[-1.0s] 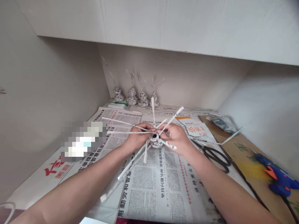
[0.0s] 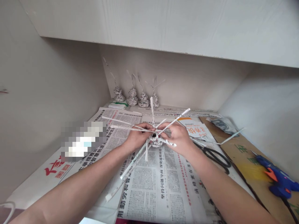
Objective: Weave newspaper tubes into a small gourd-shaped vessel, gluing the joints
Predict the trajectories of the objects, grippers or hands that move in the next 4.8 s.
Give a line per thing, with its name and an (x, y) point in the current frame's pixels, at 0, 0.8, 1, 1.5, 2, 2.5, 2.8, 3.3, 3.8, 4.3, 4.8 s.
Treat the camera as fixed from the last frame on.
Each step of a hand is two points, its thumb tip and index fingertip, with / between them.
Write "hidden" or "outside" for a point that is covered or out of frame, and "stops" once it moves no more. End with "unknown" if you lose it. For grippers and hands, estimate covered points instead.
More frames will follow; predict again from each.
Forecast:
woven newspaper vessel with loose spokes: (156, 140) (156, 140) (157, 140) (157, 141) (157, 143) (155, 143) (155, 143) (156, 147) (155, 145) (157, 145) (161, 146)
left hand: (156, 130)/(154, 131) (157, 130)/(155, 131) (158, 130)/(155, 131) (158, 131)/(155, 131) (160, 133)/(155, 134) (158, 133)/(153, 134) (157, 134)/(154, 135) (158, 135)/(156, 135) (156, 136)/(157, 133) (158, 137)/(157, 135) (162, 138)/(160, 136)
right hand: (164, 133)/(158, 130) (161, 134)/(161, 136) (164, 128)/(162, 125) (167, 132)/(163, 133) (167, 134)/(162, 134) (157, 137)/(159, 129) (155, 138)/(155, 138) (164, 134)/(159, 133) (161, 135)/(157, 136) (161, 134)/(161, 134) (163, 134)/(166, 133)

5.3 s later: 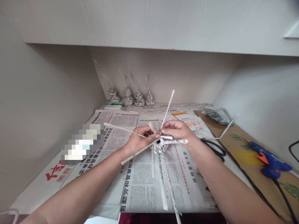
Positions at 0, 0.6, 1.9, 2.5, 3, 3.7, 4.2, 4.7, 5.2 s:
woven newspaper vessel with loose spokes: (160, 144) (159, 147) (157, 149) (157, 147) (158, 147) (163, 153) (158, 147) (159, 147) (157, 144)
left hand: (160, 136)/(159, 136) (160, 137)/(156, 138) (156, 139)/(157, 135) (155, 137)/(154, 133) (159, 136)/(155, 134) (162, 144)/(161, 140) (159, 138)/(156, 136) (157, 135)/(154, 135) (160, 135)/(155, 133)
right hand: (160, 132)/(163, 130) (158, 133)/(158, 132) (164, 138)/(161, 142) (163, 142)/(158, 142) (167, 134)/(165, 134) (160, 134)/(159, 138) (161, 137)/(163, 139) (168, 136)/(163, 139) (166, 137)/(164, 139)

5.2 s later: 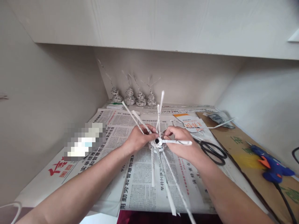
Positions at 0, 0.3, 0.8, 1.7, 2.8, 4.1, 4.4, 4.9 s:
woven newspaper vessel with loose spokes: (158, 144) (156, 141) (153, 142) (159, 143) (160, 151) (156, 150) (156, 149) (155, 155)
left hand: (161, 136)/(156, 133) (158, 132)/(153, 131) (156, 134)/(153, 130) (155, 144)/(159, 129) (162, 142)/(158, 139) (158, 140)/(154, 138) (155, 137)/(151, 135) (153, 140)/(152, 137)
right hand: (166, 137)/(165, 139) (161, 133)/(159, 132) (156, 135)/(157, 130) (160, 131)/(160, 131) (160, 130)/(159, 130) (163, 129)/(161, 133) (162, 139)/(157, 135) (159, 141)/(156, 141)

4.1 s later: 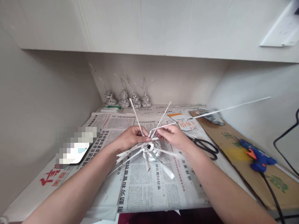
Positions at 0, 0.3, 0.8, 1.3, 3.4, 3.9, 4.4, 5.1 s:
woven newspaper vessel with loose spokes: (151, 150) (151, 150) (151, 155) (150, 157) (147, 161) (149, 162) (148, 162) (149, 167)
blue hot glue gun: (256, 156) (256, 156) (256, 156) (256, 156) (256, 156) (263, 159) (239, 163) (194, 171)
left hand: (152, 141)/(149, 139) (149, 138)/(146, 136) (148, 141)/(147, 138) (148, 141)/(147, 138) (148, 148)/(146, 145) (149, 148)/(147, 146) (148, 148)/(147, 145) (150, 153)/(149, 149)
right hand: (157, 129)/(156, 133) (157, 139)/(152, 135) (154, 142)/(151, 141) (154, 142)/(151, 142) unknown

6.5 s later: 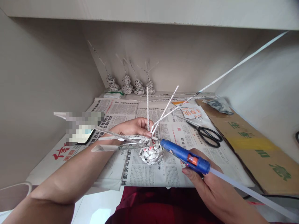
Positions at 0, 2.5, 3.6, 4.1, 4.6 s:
woven newspaper vessel with loose spokes: (151, 152) (150, 141) (149, 136) (148, 141) (141, 134)
blue hot glue gun: (187, 158) hidden (246, 134) stops
long rolled newspaper tube: hidden hidden (224, 80) (224, 100) (223, 128)
left hand: (153, 138)/(152, 135) (150, 126)/(148, 124) (147, 122)/(146, 121) (148, 127)/(147, 125) (141, 121)/(142, 118)
right hand: (186, 167)/(186, 168) (197, 116)/(196, 119) (155, 105)/(153, 107) unknown

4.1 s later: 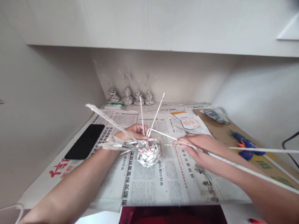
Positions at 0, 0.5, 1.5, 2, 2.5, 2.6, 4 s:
woven newspaper vessel with loose spokes: (149, 154) (142, 147) (144, 148) (147, 151) (149, 148) stops
long rolled newspaper tube: (219, 114) (221, 142) (213, 140) (215, 141) (214, 141) (214, 141) (221, 141)
left hand: (149, 140)/(148, 137) (142, 134)/(142, 131) (144, 136)/(143, 133) (148, 139)/(147, 135) (150, 136)/(149, 133) stops

